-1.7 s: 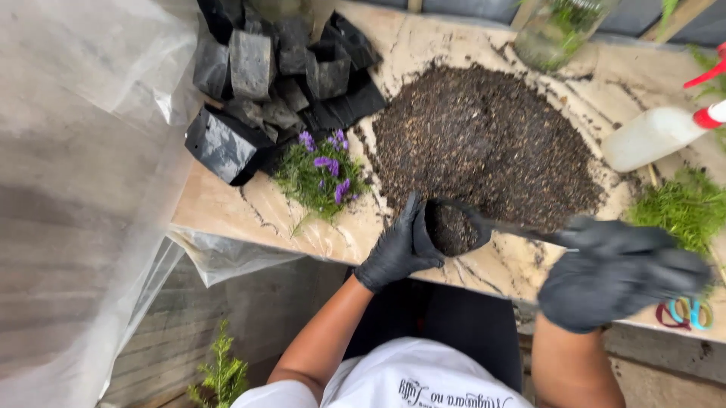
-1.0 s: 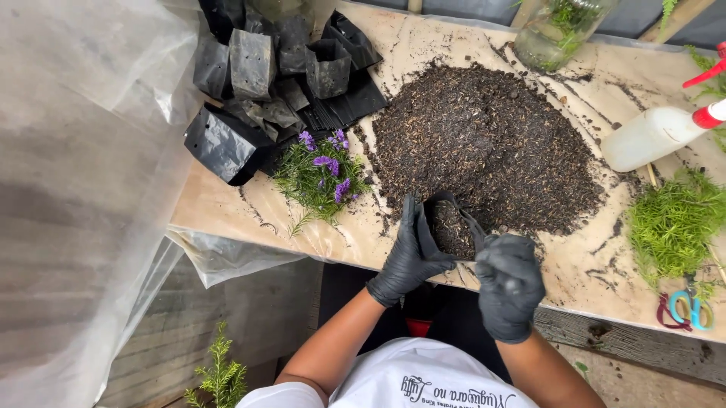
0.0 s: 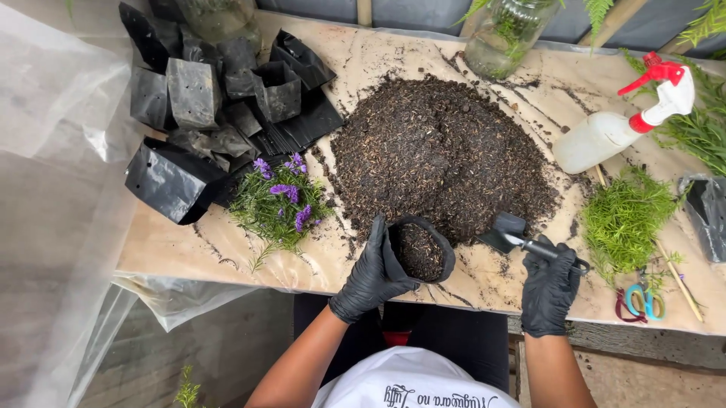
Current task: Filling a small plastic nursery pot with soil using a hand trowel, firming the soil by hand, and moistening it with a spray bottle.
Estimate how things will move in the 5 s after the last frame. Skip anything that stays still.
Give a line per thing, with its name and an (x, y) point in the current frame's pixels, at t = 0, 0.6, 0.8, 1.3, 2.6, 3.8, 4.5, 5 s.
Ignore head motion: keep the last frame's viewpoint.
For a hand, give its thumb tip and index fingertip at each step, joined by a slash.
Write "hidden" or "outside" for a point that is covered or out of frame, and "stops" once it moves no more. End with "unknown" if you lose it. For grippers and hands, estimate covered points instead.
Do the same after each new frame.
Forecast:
black hand trowel: (522, 241) (543, 236) (545, 231) (492, 239) (473, 273) (566, 263) (586, 275) (543, 240)
left hand: (421, 283)/(376, 214) (418, 287)/(378, 220) (418, 286)/(378, 220) (418, 286)/(378, 219) (397, 286)/(378, 228) (404, 300)/(369, 232) (440, 238)/(453, 242) (430, 232)/(445, 230)
right hand: (570, 249)/(558, 243) (602, 250)/(590, 242) (607, 240)/(591, 231) (553, 226)/(537, 221) (516, 314)/(509, 296) (620, 268)/(609, 265) (647, 278)/(634, 278) (586, 251)/(587, 245)

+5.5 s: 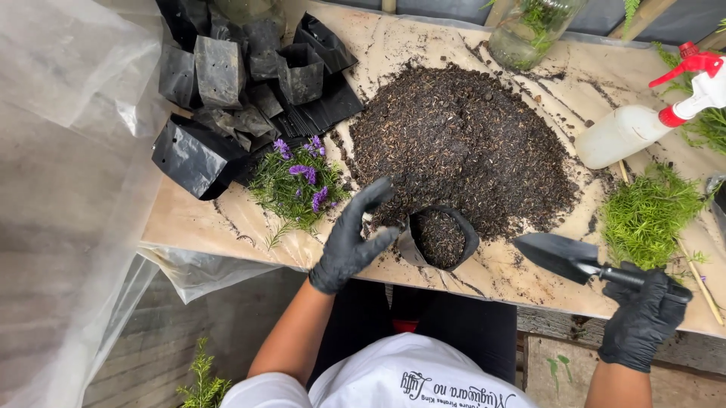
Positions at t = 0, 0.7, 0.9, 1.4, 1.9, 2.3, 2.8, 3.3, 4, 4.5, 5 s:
black hand trowel: (594, 267) (539, 227) (551, 226) (567, 216) (539, 224) (506, 224) (513, 238) (509, 249) (501, 257) (488, 256) (595, 239)
left hand: (400, 235)/(389, 185) (436, 268)/(395, 202) (436, 266)/(395, 202) (435, 265)/(398, 203) (436, 266)/(399, 203) (437, 267)/(400, 202) (436, 267)/(399, 204) (434, 267)/(399, 207) (434, 266)/(398, 205) (440, 268)/(395, 196) (406, 253)/(393, 190)
right hand: (655, 267)/(652, 273) (589, 234)/(583, 231) (607, 236)/(598, 233) (630, 223)/(617, 218) (604, 215)/(591, 210) (559, 214)/(557, 208) (563, 267)/(556, 251) (559, 288)/(557, 270) (549, 300)/(547, 283) (503, 294)/(518, 279) (635, 231)/(661, 255)

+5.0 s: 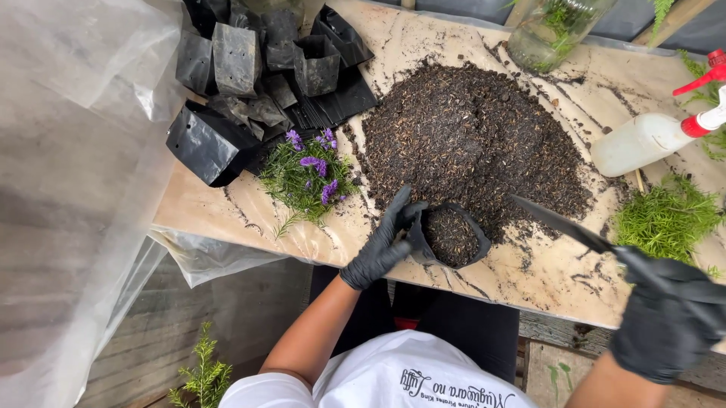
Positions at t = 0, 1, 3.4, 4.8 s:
black hand trowel: (610, 249) (559, 261) (679, 257) (574, 249)
left hand: (416, 253)/(406, 188) (396, 173)/(450, 169) (396, 231)/(403, 176) (442, 269)/(411, 198)
right hand: (652, 244)/(678, 270) (633, 288)/(620, 287) (713, 293)/(722, 288) (616, 256)/(614, 257)

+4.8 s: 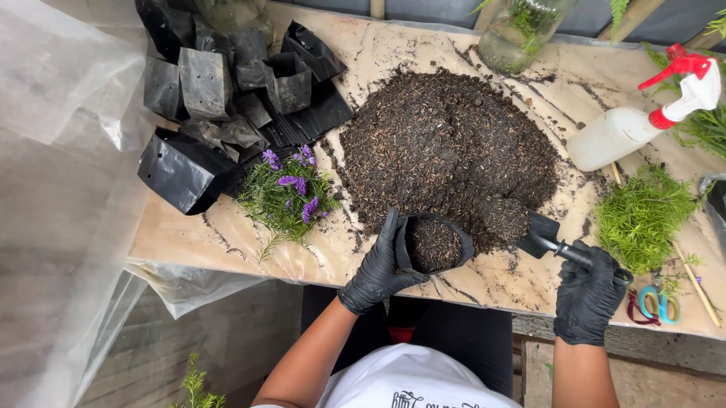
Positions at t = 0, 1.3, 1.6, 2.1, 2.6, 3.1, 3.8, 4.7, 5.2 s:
black hand trowel: (556, 245) (495, 232) (515, 247) (501, 259) (590, 217) (528, 230) stops
left hand: (427, 277)/(390, 209) (428, 278)/(391, 207) (425, 280)/(389, 209) (425, 286)/(401, 199) (421, 284)/(392, 205) (367, 232)/(379, 202) (393, 226)/(407, 207) (428, 284)/(407, 198) (422, 277)/(396, 201)
right hand: (597, 249)/(594, 251) (534, 226)/(529, 220) (562, 277)/(551, 264) (541, 287)/(541, 284) (574, 258)/(578, 254) (497, 253)/(485, 220) (492, 236)/(449, 208) (441, 281)/(467, 211) (478, 266)/(497, 208)

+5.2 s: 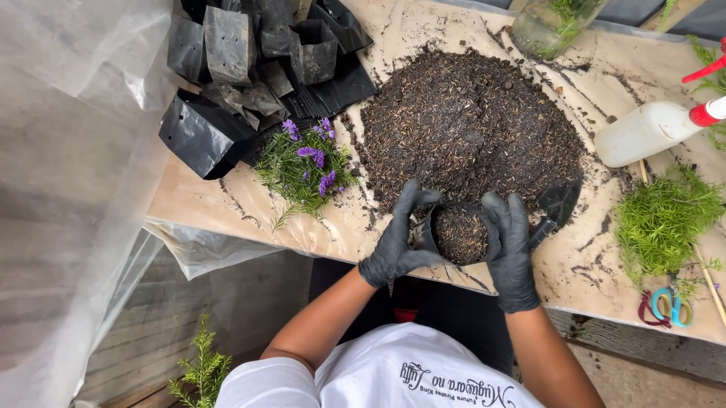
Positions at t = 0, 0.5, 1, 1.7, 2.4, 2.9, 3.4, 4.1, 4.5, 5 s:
black hand trowel: (551, 219) (551, 219) (551, 219) (551, 219) (551, 219) (551, 219) (562, 218) (554, 192) (613, 182) (612, 178)
left hand: (436, 259)/(415, 181) (408, 231)/(415, 188) (446, 270)/(438, 177) (416, 241)/(405, 189) (447, 276)/(432, 185) (450, 269)/(428, 184) (445, 271)/(425, 190) stops
right hand: (493, 253)/(518, 197) (515, 250)/(499, 209) (457, 264)/(492, 199) (512, 250)/(511, 203) (457, 276)/(497, 210) (507, 249)/(538, 201) (540, 251)/(567, 206) (558, 209)/(564, 185) (617, 198)/(629, 185) (611, 184)/(623, 186)

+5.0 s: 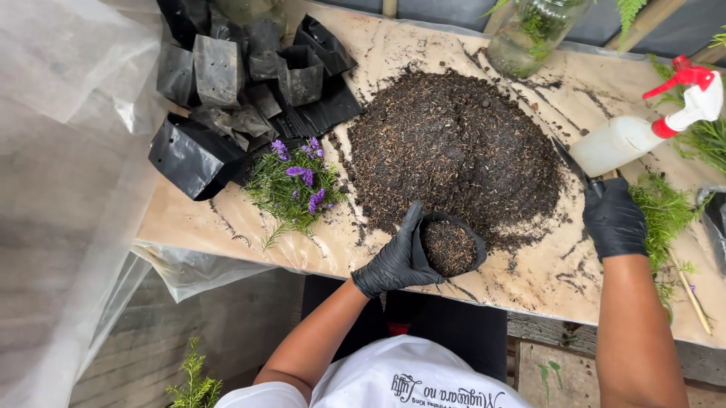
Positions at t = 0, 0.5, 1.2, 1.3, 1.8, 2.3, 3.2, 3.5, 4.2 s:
black hand trowel: (590, 185) (596, 231) (601, 273) (593, 289) (557, 240) (575, 292) (542, 239) (552, 231) (516, 239)
right hand: (590, 190)/(601, 192) (602, 239)/(607, 248) (605, 287)/(612, 289) (600, 302)/(604, 297) (562, 251)/(573, 260) (597, 303)/(582, 298) (557, 260)/(550, 247) (567, 251)/(563, 235) (530, 255)/(544, 246)

